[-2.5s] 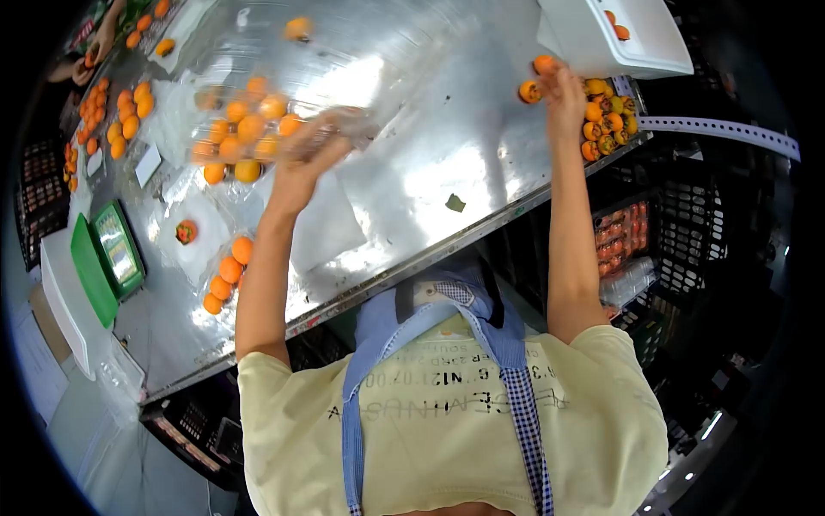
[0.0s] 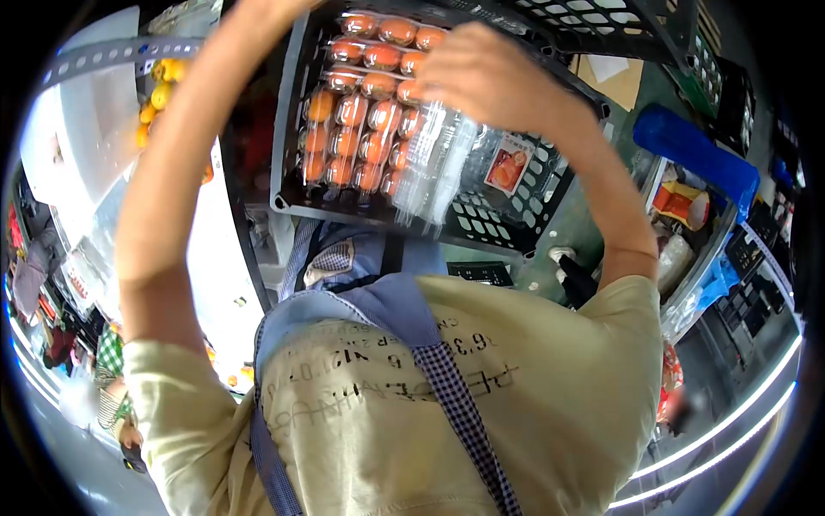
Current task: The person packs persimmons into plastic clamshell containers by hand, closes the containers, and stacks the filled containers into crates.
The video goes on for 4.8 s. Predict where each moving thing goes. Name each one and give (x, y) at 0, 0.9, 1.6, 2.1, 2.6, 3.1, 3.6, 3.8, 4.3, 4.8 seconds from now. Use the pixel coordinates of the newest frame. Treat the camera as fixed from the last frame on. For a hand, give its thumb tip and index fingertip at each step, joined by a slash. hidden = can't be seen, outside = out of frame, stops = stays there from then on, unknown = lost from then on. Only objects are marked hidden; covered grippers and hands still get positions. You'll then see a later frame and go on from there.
clear clamshell with printed label: hidden (492, 148) (254, 200) (207, 367) (227, 375) (210, 325) (212, 323) (213, 316) stops
left hand: outside (470, 264)/(480, 208) (256, 329)/(256, 268) (228, 382)/(223, 372) (252, 386)/(248, 376) (222, 344)/(223, 330) (243, 341)/(243, 333) (246, 331)/(247, 325) stops
right hand: (426, 110)/(423, 101) (426, 158)/(404, 150) (236, 325)/(237, 245) (218, 330)/(204, 314) (187, 267)/(167, 262) (237, 342)/(219, 346) (238, 344)/(227, 352) (241, 342)/(230, 346) stops

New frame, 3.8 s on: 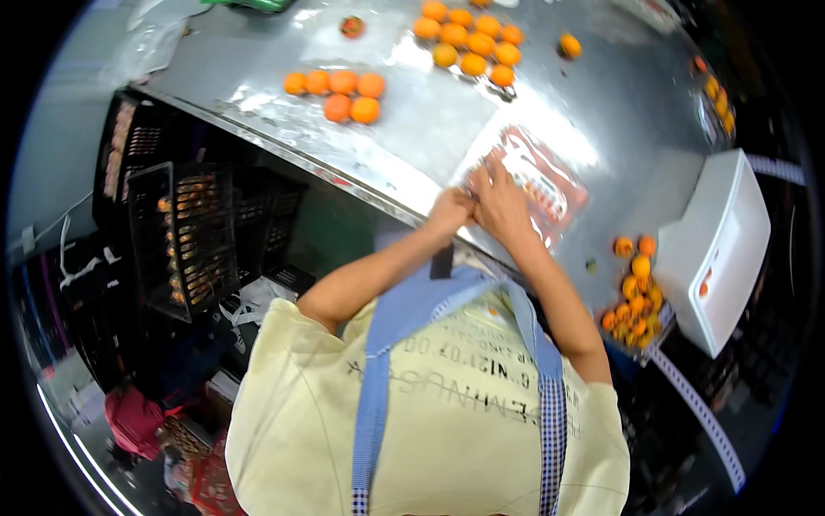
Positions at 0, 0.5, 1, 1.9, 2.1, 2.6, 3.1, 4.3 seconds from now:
clear clamshell with printed label: (528, 187) (529, 180) (531, 184) (536, 206) (537, 203) (535, 203) (526, 207) (525, 207)
yellow-orange persimmon: (641, 266) (641, 266) (641, 266) (641, 266) (641, 266) (641, 266) (639, 263) (630, 284)
left hand: (477, 204)/(474, 199) (469, 188)/(472, 184) (466, 182)/(466, 177) (469, 227)/(462, 231) (486, 182)/(480, 178) (539, 149)/(545, 135) (538, 144)/(544, 131) (490, 152)/(496, 140)
right hand: (477, 198)/(482, 174) (469, 182)/(478, 158) (463, 176)/(474, 157) (584, 110)/(589, 108) (582, 94)/(586, 94) (612, 131)/(622, 121) (635, 265)/(650, 261) (585, 177)/(599, 165)

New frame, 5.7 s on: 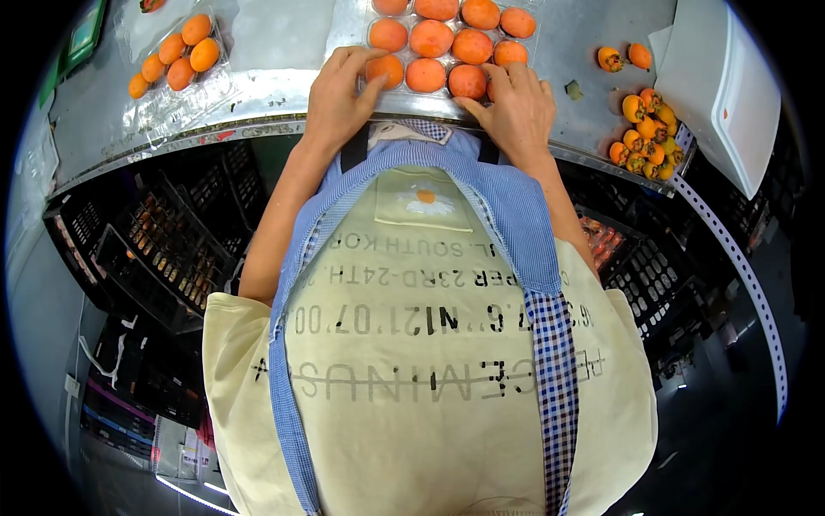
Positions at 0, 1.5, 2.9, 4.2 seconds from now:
red-orange persimmon: (467, 83) (464, 82) (442, 65) hidden
left hand: (382, 79)/(382, 54) (383, 70)/(389, 52) (408, 39)/(460, 46) (386, 93)/(380, 73)
right hand: (466, 101)/(489, 73) (461, 103)/(477, 69) (442, 101)/(457, 34) (504, 32)/(504, 11)

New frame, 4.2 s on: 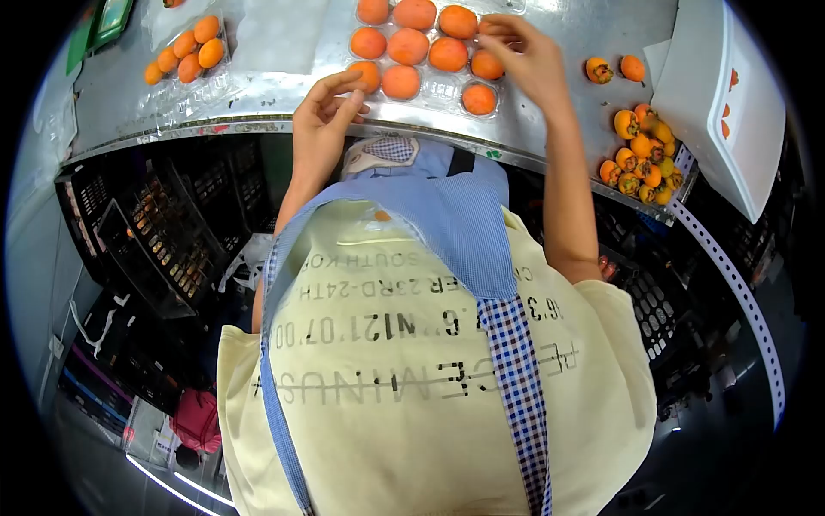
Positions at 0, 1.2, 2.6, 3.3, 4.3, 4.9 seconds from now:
red-orange persimmon: (415, 14) outside hidden hidden hidden hidden
red-orange persimmon: (374, 9) (374, 9) (369, 8) outside hidden hidden
left hand: (361, 93)/(360, 75) (334, 57)/(343, 48) (345, 7)/(366, 10) (334, 31)/(344, 26) (340, 39)/(348, 34) (357, 41)/(366, 38)
right hand: (486, 36)/(488, 17) outside (372, 14)/outside outside unknown

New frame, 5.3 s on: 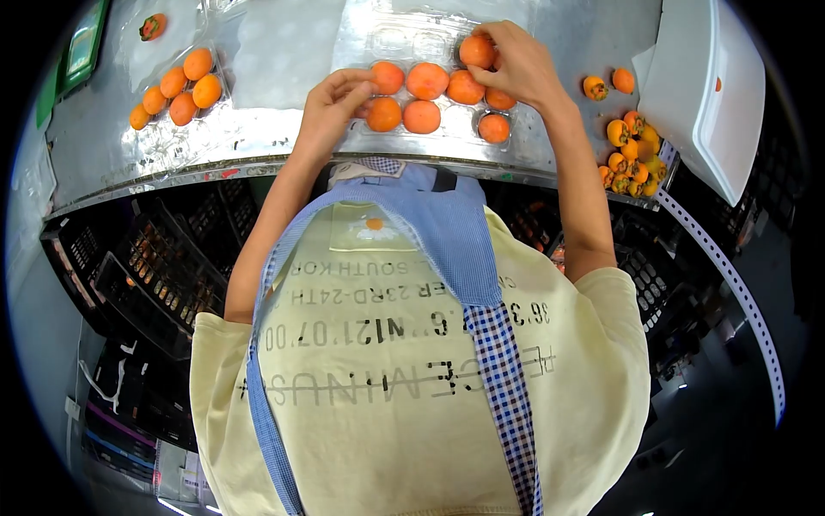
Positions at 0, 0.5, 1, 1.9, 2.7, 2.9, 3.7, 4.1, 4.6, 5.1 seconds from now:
red-orange persimmon: (477, 52) (451, 58) (431, 57) hidden hidden hidden hidden hidden hidden hidden
red-orange persimmon: (509, 61) (509, 61) (509, 61) (509, 61) (525, 65) (481, 84) (447, 80) (447, 87) (482, 83) (480, 80)
left hand: (369, 85)/(375, 78) (426, 59)/(439, 47) (423, 83)/(410, 39) (417, 96)/(418, 77) (428, 105)/(430, 76) (462, 117)/(458, 53) (452, 109)/(440, 59) (453, 121)/(449, 61) (466, 129)/(453, 68) (470, 89)/(464, 61)
right hand: (480, 61)/(481, 31) (466, 76)/(465, 33) (447, 73)/(442, 40) (712, 75)/(699, 57) (535, 73)/(521, 57) (516, 80)/(477, 63) (462, 106)/(464, 68) (446, 105)/(449, 68) (511, 74)/(463, 63) (514, 71)/(475, 43)

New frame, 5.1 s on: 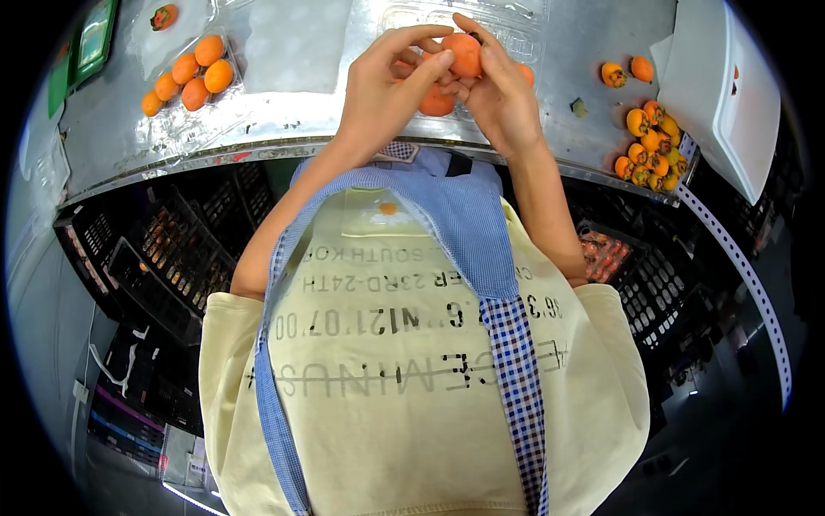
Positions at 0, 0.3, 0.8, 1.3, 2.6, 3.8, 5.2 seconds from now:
red-orange persimmon: (462, 55) (458, 60) (752, 95) hidden hidden hidden hidden
red-orange persimmon: (497, 113) (497, 113) (497, 113) (497, 113) (497, 112) (440, 83) (407, 77)
left hand: (447, 62)/(442, 37) (448, 58)/(444, 38) (413, 59)/(415, 43) (415, 68)/(416, 55) (381, 64)/(384, 52) (433, 95)/(433, 71) (372, 50)/(429, 88)
right hand: (491, 42)/(455, 21) (484, 50)/(457, 30) (714, 68)/(705, 48) (477, 85)/(488, 56) (494, 117)/(512, 89) (439, 110)/(459, 69) (422, 93)/(429, 64)

